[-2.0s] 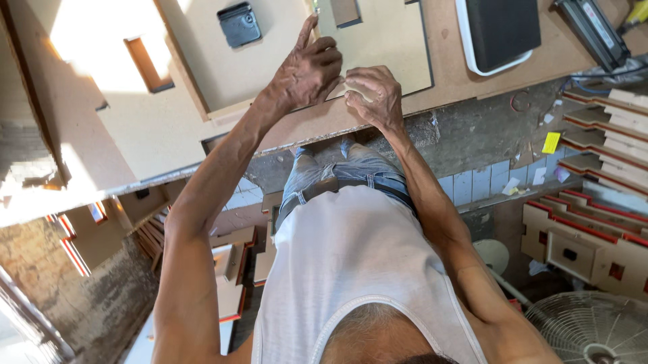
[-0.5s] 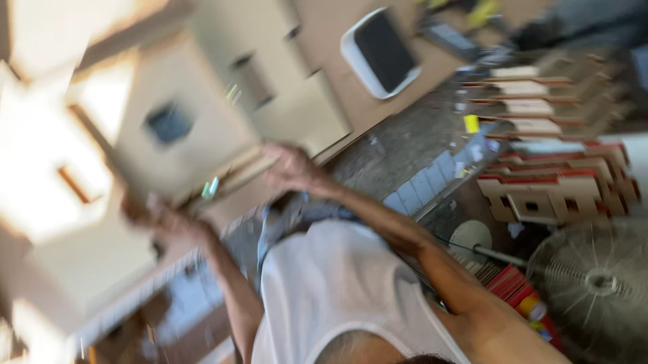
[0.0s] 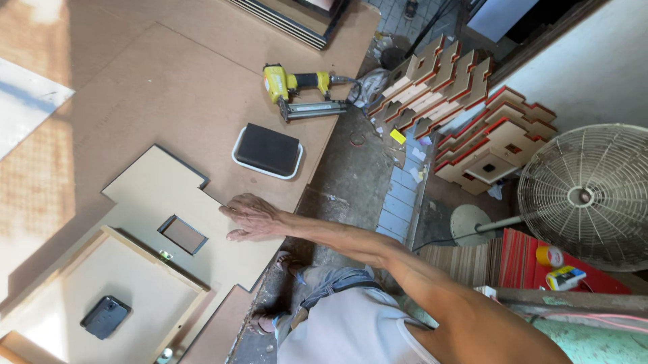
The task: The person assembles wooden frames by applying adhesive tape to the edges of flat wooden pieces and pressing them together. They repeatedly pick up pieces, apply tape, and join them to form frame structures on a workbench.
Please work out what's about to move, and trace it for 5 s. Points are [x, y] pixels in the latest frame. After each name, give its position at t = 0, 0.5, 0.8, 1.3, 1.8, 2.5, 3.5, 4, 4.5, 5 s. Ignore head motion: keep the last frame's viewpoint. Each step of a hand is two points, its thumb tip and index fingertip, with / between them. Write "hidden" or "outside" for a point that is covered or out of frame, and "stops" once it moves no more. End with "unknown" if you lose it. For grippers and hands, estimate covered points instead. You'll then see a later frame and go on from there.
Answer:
wooden clock panel with raised frame: [111, 308] [88, 306] [83, 297] stops
left hand: [103, 331]/[65, 360] [63, 312]/[9, 325] [211, 257]/[185, 243] [169, 254]/[145, 253] [149, 258]/[134, 265] [168, 235]/[161, 245] outside unknown
right hand: [226, 241]/[219, 208] [259, 319]/[247, 300] [329, 236]/[322, 210] [523, 138]/[487, 134] [506, 123]/[476, 120] [409, 74]/[386, 76] [271, 164]/[257, 170] [401, 54]/[433, 14] [362, 101]/[360, 73] [300, 190]/[285, 172]

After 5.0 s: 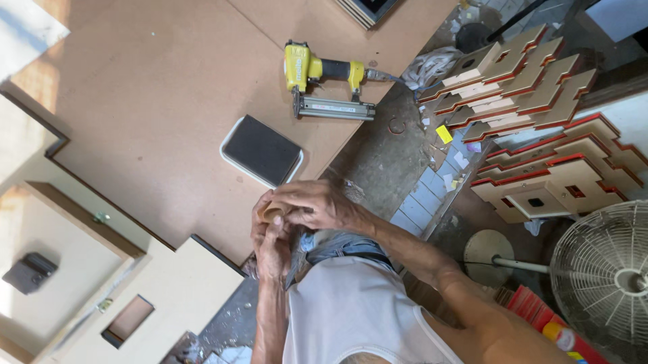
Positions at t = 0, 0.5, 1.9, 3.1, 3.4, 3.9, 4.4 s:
brown paper tape strip: [273, 212] [282, 185] [292, 191] [250, 157] [251, 151] [262, 155] [260, 157]
left hand: [278, 219]/[271, 194] [288, 201]/[269, 173] [251, 148]/[239, 130] [310, 207]/[296, 162] [313, 209]/[296, 161] [307, 198]/[266, 147] [305, 197]/[277, 148]
right hand: [287, 216]/[272, 194] [297, 190]/[285, 163] [300, 198]/[294, 180] [309, 169]/[317, 153] [325, 167]/[329, 153] [287, 174]/[292, 155] [290, 175]/[300, 163]

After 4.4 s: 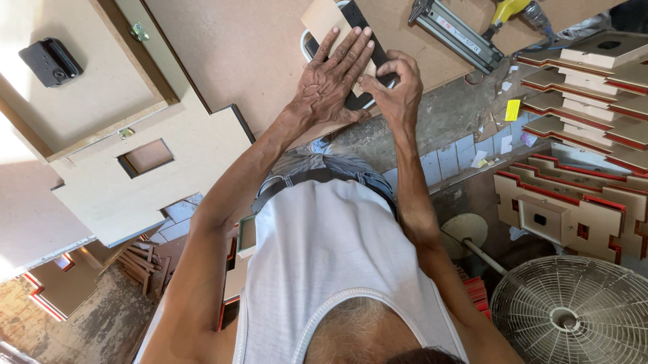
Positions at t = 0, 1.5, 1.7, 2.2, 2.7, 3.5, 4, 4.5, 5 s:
brown paper tape strip: [342, 42] [386, 100] [396, 90] [270, 150] [168, 128] [158, 119] [158, 120] [144, 113] [143, 119]
left hand: [366, 116]/[369, 43] [365, 126]/[364, 44] [364, 120]/[370, 33] [295, 178]/[299, 152] [114, 148]/[110, 150] [100, 144]/[97, 142] [97, 153]/[96, 153] [89, 139]/[95, 151] [75, 138]/[91, 159]
right hand: [362, 82]/[381, 73] [421, 148]/[422, 149] [439, 135]/[439, 132] [325, 191]/[332, 183] [220, 105]/[228, 99] [217, 84]/[230, 84] [218, 83]/[230, 79] [207, 84]/[218, 77] [202, 82]/[212, 77]

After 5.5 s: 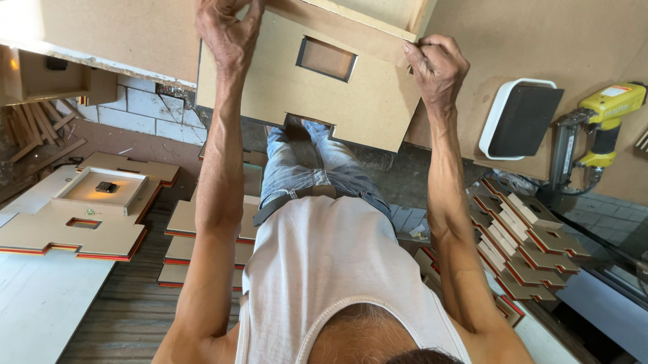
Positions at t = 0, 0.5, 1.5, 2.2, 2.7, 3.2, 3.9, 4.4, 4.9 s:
brown paper tape strip: [336, 22] [335, 24] [316, 11] [341, 16] [340, 16] [336, 13] [334, 22] stops
left hand: outside/[251, 10] outside/[238, 21] outside [288, 1]/outside [324, 9]/outside outside [296, 45]/outside [344, 72]/[337, 27] [263, 3]/outside
right hand: [405, 45]/[415, 51] [406, 44]/[412, 48] [305, 9]/outside [385, 41]/[399, 23] [355, 16]/outside [405, 33]/[405, 15] [381, 91]/[398, 52] [376, 90]/[399, 57] [384, 91]/[400, 61]

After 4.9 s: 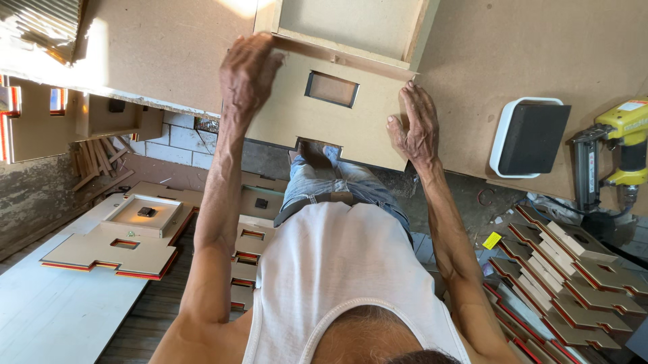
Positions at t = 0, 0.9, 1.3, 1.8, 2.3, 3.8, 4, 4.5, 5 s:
wooden clock panel with raised frame: [344, 25] [344, 25] [347, 19] outside outside outside outside stops
brown paper tape strip: [341, 58] [349, 60] [328, 55] [322, 54] [314, 53] [335, 52] [358, 60] [297, 46] [342, 61]
left hand: [282, 49]/[271, 34] [325, 62]/[328, 18] [394, 77]/[395, 59] [396, 57]/[394, 28] [378, 35]/[376, 27] [314, 42]/outside [342, 63]/[346, 22] [381, 76]/[398, 21] [293, 49]/outside
right hand: [393, 118]/[406, 90] [385, 112]/[395, 88] [413, 81]/[415, 72] [408, 91]/[418, 73] [365, 98]/[399, 52] [391, 74]/[409, 60] [393, 83]/[411, 68] [380, 97]/[399, 77] [396, 112]/[414, 93]

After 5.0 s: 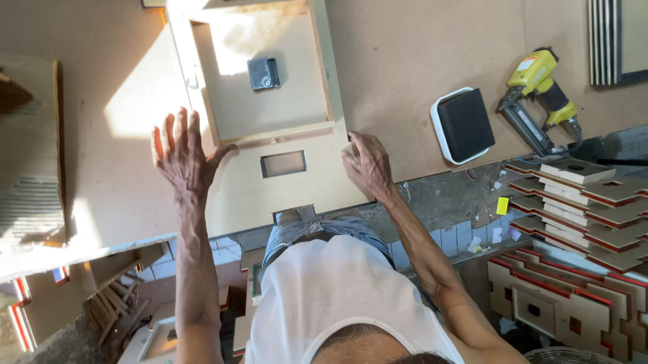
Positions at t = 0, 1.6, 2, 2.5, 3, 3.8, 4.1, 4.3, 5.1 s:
wooden clock panel with raised frame: [264, 75] [267, 98] stops
brown paper tape strip: hidden hidden hidden [406, 180] [452, 189] [447, 124] [442, 79] [441, 102] [435, 108]
left hand: [236, 146]/[192, 112] [80, 41]/[51, 22] [117, 70]/[65, 47] [395, 199]/[409, 164] [458, 215]/[459, 164] [435, 113]/[432, 101] [428, 76]/[423, 63] [436, 106]/[444, 86] [445, 175]/[459, 143]
right hand: [344, 153]/[350, 133] [344, 184]/[344, 177] [345, 186]/[347, 174] [401, 185]/[398, 176] [461, 189]/[469, 175] [452, 149]/[455, 132] [449, 97]/[445, 96] [445, 111]/[447, 110] [475, 168]/[482, 163]

